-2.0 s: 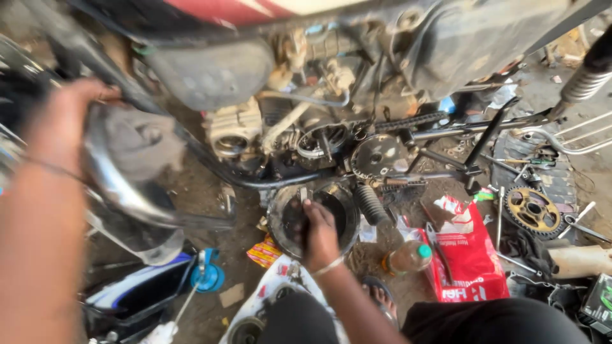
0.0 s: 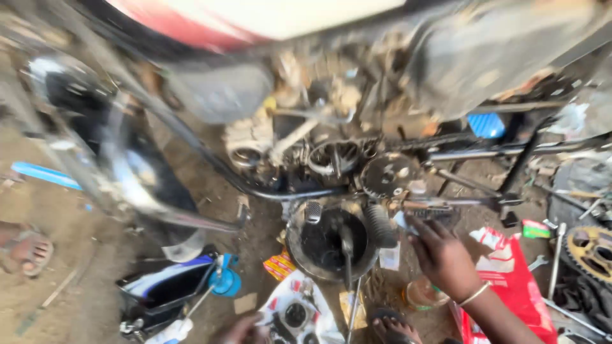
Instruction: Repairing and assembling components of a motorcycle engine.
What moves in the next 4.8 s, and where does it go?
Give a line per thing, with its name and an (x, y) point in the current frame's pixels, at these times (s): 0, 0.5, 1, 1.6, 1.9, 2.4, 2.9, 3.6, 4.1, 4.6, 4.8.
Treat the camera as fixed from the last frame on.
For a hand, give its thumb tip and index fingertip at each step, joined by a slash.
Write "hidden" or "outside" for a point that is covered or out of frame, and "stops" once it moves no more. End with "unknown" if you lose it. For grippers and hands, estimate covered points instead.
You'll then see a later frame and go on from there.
round metal stator plate: (387, 177) (387, 177) (387, 177) (387, 177) (387, 177) (387, 177) (387, 177) (422, 174) (427, 172) (431, 167) (425, 168)
orange steel scraper blade: (409, 227) (409, 272) outside hidden hidden hidden hidden (459, 190) (472, 179) (496, 185) (502, 175)
left hand: (263, 333)/(266, 320) outside (355, 340)/(357, 320) (367, 319)/(341, 302) (358, 325)/(345, 319) (349, 320)/(343, 314) (362, 314)/(354, 313) (420, 193)/(378, 158) (415, 181)/(387, 161) (408, 170)/(391, 166) (406, 168)/(389, 164)
right hand: (413, 235)/(411, 210) (444, 236)/(417, 190) outside/(382, 319) (364, 213)/(346, 200) (346, 181)/(335, 163) (349, 182)/(335, 162) (390, 216)/(378, 197) (449, 196)/(438, 185) (460, 186)/(459, 170) (483, 186)/(478, 174) (493, 177)/(491, 167)

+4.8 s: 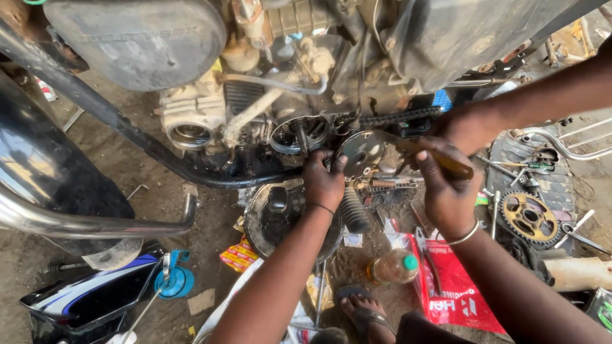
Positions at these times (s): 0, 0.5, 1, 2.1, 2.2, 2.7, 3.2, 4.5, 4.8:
round metal stator plate: (360, 155) (359, 164) (338, 174) (320, 179) (318, 181) (318, 176) (319, 175) (334, 174) (338, 178)
orange steel scraper blade: (426, 155) (439, 165) (415, 164) (377, 172) (369, 170) (363, 171) (364, 162) (372, 268) (380, 275)
left hand: (346, 158)/(331, 156) (341, 157)/(332, 161) (321, 171)/(316, 171) (292, 155)/(302, 158) (293, 155)/(303, 159) (293, 151)/(303, 157) (297, 153)/(304, 156) (327, 205)/(320, 191) (327, 207)/(321, 192)
right hand: (418, 157)/(416, 148) (431, 165)/(429, 155) (416, 164)/(408, 160) (366, 168)/(360, 170) (364, 170)/(357, 168) (356, 172)/(350, 170) (362, 159)/(353, 160) (370, 269)/(362, 249) (368, 278)/(363, 259)

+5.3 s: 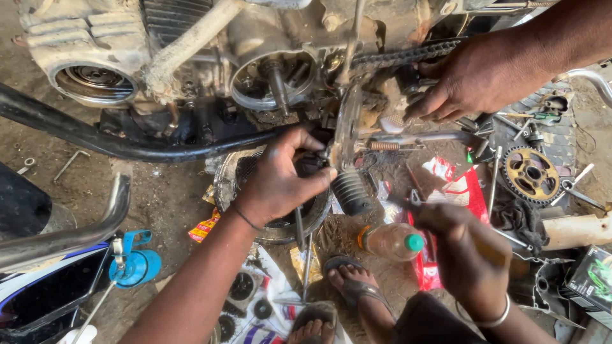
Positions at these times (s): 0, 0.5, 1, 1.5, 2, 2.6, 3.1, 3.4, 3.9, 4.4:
round metal stator plate: (342, 134) (322, 143) (318, 135) (342, 138) (377, 142) (378, 144) (392, 139) (392, 136) (396, 137) (405, 133)
orange steel scraper blade: (449, 227) (428, 200) (447, 233) (492, 244) (413, 262) (424, 224) (395, 256) (414, 263) (398, 216) (393, 209)
left hand: (332, 175)/(322, 153) (331, 181)/(300, 118) (325, 175)/(303, 109) (364, 180)/(321, 100) (352, 151)/(342, 113) (341, 136)/(354, 118) (359, 129)/(374, 112) (363, 125)/(376, 110) (351, 124)/(371, 121) (380, 177)/(374, 102)
right hand: (431, 239)/(431, 224) (413, 206)/(410, 190) (429, 234)/(412, 219) (458, 214)/(444, 190) (366, 221)/(382, 188) (422, 240)/(424, 206) (410, 305)/(389, 240) (428, 299)/(398, 254) (390, 250)/(395, 199) (394, 241)/(395, 193)

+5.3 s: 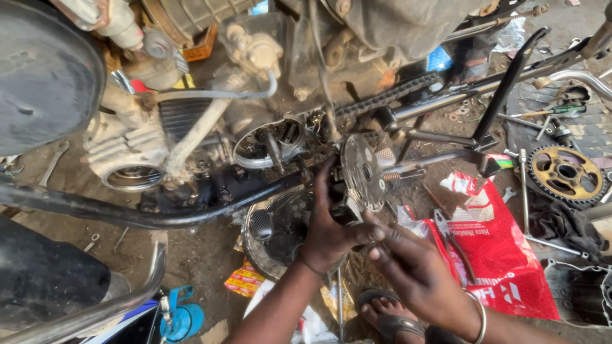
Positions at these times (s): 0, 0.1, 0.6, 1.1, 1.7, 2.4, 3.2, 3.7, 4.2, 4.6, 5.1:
orange steel scraper blade: (365, 225) (365, 221) (380, 226) (382, 222) (376, 216) (364, 200) (370, 207) (376, 214) (376, 210) (369, 197) (380, 218)
left hand: (374, 233)/(339, 154) (376, 231)/(338, 155) (364, 229)/(337, 155) (387, 237)/(336, 156) (385, 234)/(333, 158) (371, 219)/(328, 159) (379, 235)/(334, 160) (382, 230)/(338, 160) (381, 223)/(333, 159) (381, 220)/(333, 159) (380, 238)/(336, 159)
right hand: (377, 253)/(369, 217) (373, 252)/(365, 220) (398, 257)/(389, 219) (401, 249)/(392, 214) (392, 243)/(383, 207) (379, 230)/(372, 192) (387, 240)/(378, 198) (391, 245)/(385, 207) (390, 243)/(386, 204) (385, 233)/(377, 193) (395, 244)/(389, 211)

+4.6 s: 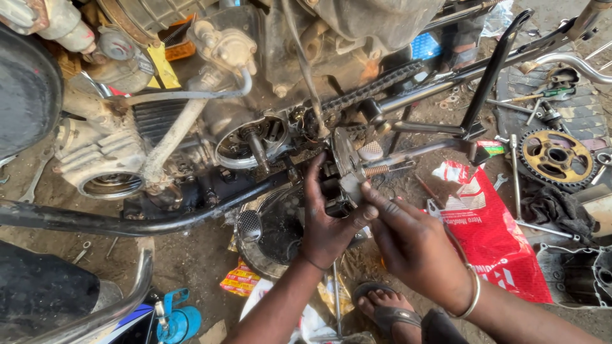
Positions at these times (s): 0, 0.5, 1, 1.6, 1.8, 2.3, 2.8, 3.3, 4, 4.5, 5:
round metal stator plate: (344, 164) (349, 166) (346, 166) (341, 168) (337, 169) (326, 169) (327, 174) (335, 167) (351, 171) (351, 176) (348, 176)
orange steel scraper blade: (359, 191) (372, 211) (368, 207) (360, 195) (368, 206) (349, 194) (377, 203) (362, 204) (373, 193) (374, 193) (383, 187)
left hand: (371, 214)/(321, 154) (371, 233)/(324, 154) (378, 227)/(323, 155) (368, 224)/(321, 156) (365, 225)/(317, 156) (360, 219)/(310, 154) (369, 222)/(307, 154) (371, 201)/(313, 150) (383, 199)/(328, 155) (381, 202)/(326, 159) (386, 201)/(327, 160)
right hand: (377, 227)/(366, 186) (389, 237)/(380, 204) (380, 238)/(374, 198) (377, 227)/(368, 184) (383, 235)/(375, 196) (369, 229)/(352, 187) (387, 230)/(380, 190) (382, 231)/(360, 193) (395, 223)/(376, 192) (389, 222)/(379, 195) (395, 191)/(380, 187)

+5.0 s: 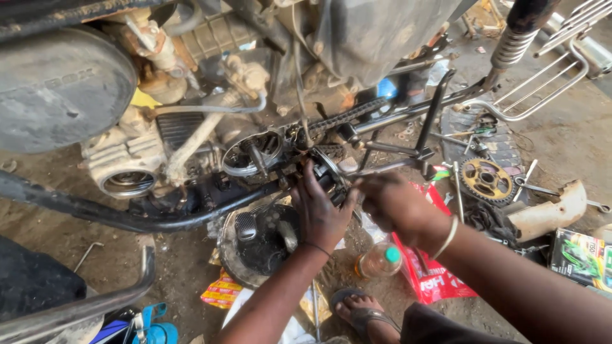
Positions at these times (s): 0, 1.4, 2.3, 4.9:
round metal stator plate: (327, 175) hidden (323, 183) (323, 157)
left hand: (356, 196)/(311, 162) (355, 209)/(331, 169) (341, 202)/(298, 170) (315, 178)/(314, 172)
right hand: (364, 183)/(352, 182) (352, 222)/(340, 195) (357, 213)/(353, 205) (412, 315)/(392, 293)

